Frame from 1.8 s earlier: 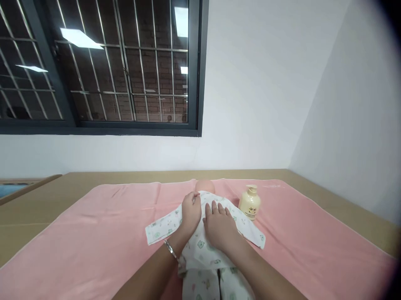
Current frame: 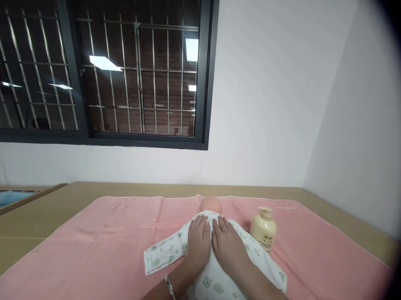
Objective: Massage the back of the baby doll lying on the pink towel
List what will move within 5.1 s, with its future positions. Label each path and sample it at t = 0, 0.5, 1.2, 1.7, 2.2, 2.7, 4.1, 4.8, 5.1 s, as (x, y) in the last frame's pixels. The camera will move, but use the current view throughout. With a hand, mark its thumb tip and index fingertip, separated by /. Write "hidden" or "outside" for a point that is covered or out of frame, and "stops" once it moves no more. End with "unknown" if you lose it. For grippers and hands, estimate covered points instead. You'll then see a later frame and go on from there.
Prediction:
baby doll in white patterned pajamas: (213, 260) (215, 262) (214, 264) (214, 264) (213, 263) (220, 278) (221, 279) (220, 276) (221, 276)
left hand: (208, 224)/(210, 218) (210, 224)/(212, 218) (204, 227)/(208, 219) (209, 230)/(207, 219) (208, 231)/(207, 222) (210, 233)/(211, 225) (213, 235)/(214, 233) (212, 232)/(210, 218) (212, 233)/(210, 217)
right hand: (216, 233)/(213, 220) (212, 240)/(205, 223) (210, 241)/(203, 226) (217, 230)/(218, 218) (218, 230)/(219, 221) (219, 237)/(220, 222) (221, 238)/(221, 221) (220, 230)/(219, 218) (220, 231)/(220, 217)

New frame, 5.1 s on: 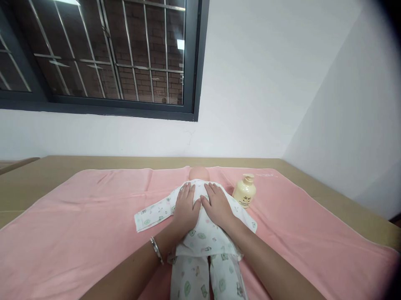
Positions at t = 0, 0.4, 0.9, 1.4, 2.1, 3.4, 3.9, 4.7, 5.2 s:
left hand: (197, 198)/(195, 185) (197, 198)/(197, 186) (197, 199)/(196, 188) (198, 200)/(194, 189) (198, 200)/(198, 191) (198, 200)/(195, 187) (197, 200)/(198, 187) (197, 203)/(198, 196) (197, 202)/(198, 197)
right hand: (203, 196)/(204, 185) (203, 195)/(203, 184) (206, 196)/(204, 188) (205, 200)/(205, 190) (204, 194)/(205, 184) (205, 194)/(205, 185) (203, 197)/(201, 184) (204, 207)/(205, 192) (204, 204)/(203, 192)

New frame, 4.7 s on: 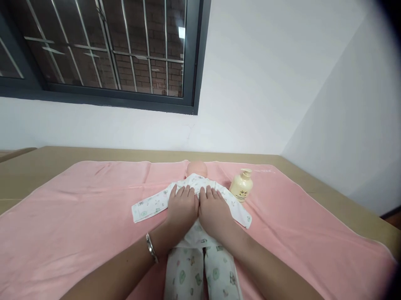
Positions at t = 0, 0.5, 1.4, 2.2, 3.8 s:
left hand: (194, 196)/(195, 189) (194, 195)/(194, 190) (195, 193)/(191, 180) (185, 190)/(188, 181) unknown
right hand: (200, 199)/(202, 186) (201, 197)/(200, 185) (200, 187)/(201, 177) (198, 195)/(192, 185) (193, 200)/(193, 172)

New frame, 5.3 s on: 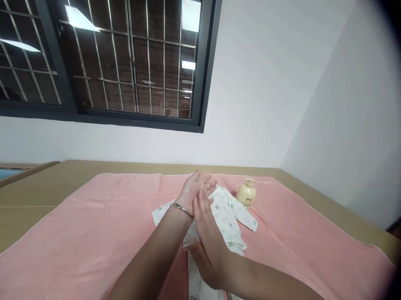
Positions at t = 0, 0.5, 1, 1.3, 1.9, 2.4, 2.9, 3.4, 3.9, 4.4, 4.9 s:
baby doll in white patterned pajamas: (216, 229) (216, 229) (216, 229) (214, 223) (211, 223) stops
left hand: (204, 170)/(212, 175) (202, 174)/(219, 178) (204, 179)/(205, 177) (205, 184)/(206, 180) (203, 192)/(203, 188) (198, 191)/(199, 186) (200, 194)/(197, 187) (197, 189)/(194, 189) (202, 192)/(201, 188) (203, 192)/(199, 186) (203, 194)/(198, 186)
right hand: (190, 236)/(198, 195) (194, 259)/(209, 193) (213, 188)/(212, 174) (210, 190)/(209, 186) (208, 191)/(206, 185) (204, 194)/(202, 187) (209, 191)/(209, 186) (208, 189)/(209, 188) (208, 192)/(206, 194) (207, 191)/(205, 184) (208, 193)/(206, 186)

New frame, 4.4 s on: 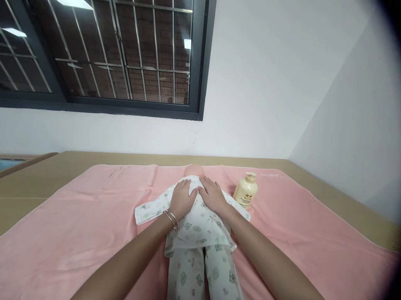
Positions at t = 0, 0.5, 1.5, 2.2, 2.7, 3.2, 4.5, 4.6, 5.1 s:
left hand: (195, 188)/(192, 181) (195, 189)/(191, 181) (194, 193)/(193, 184) (195, 192)/(192, 182) (194, 192)/(191, 181) (193, 190)/(194, 181) (194, 192)/(195, 186) (193, 192)/(193, 184) (194, 193)/(196, 192)
right hand: (200, 186)/(199, 178) (201, 189)/(200, 180) (200, 192)/(200, 186) (200, 193)/(201, 183) (200, 192)/(202, 181) (201, 186)/(201, 180) (200, 193)/(204, 182) (199, 196)/(203, 184) (200, 197)/(201, 185)

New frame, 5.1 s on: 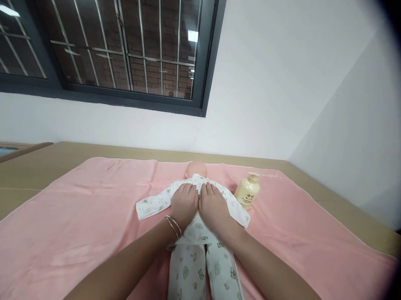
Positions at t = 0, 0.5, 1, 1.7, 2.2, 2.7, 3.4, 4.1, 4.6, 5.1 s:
left hand: (195, 191)/(198, 190) (195, 188)/(195, 179) (194, 189)/(192, 179) (195, 193)/(196, 191) (197, 194)/(198, 191) (197, 194)/(200, 188) (189, 190)/(189, 178) (186, 187)/(190, 181) (187, 190)/(180, 176) (189, 195)/(176, 175)
right hand: (201, 195)/(202, 183) (200, 192)/(201, 178) (200, 192)/(204, 180) (203, 196)/(204, 186) (203, 196)/(203, 186) (203, 196)/(203, 183) (211, 182)/(208, 178) (212, 180)/(208, 175) (201, 189)/(199, 178) (197, 193)/(195, 180)

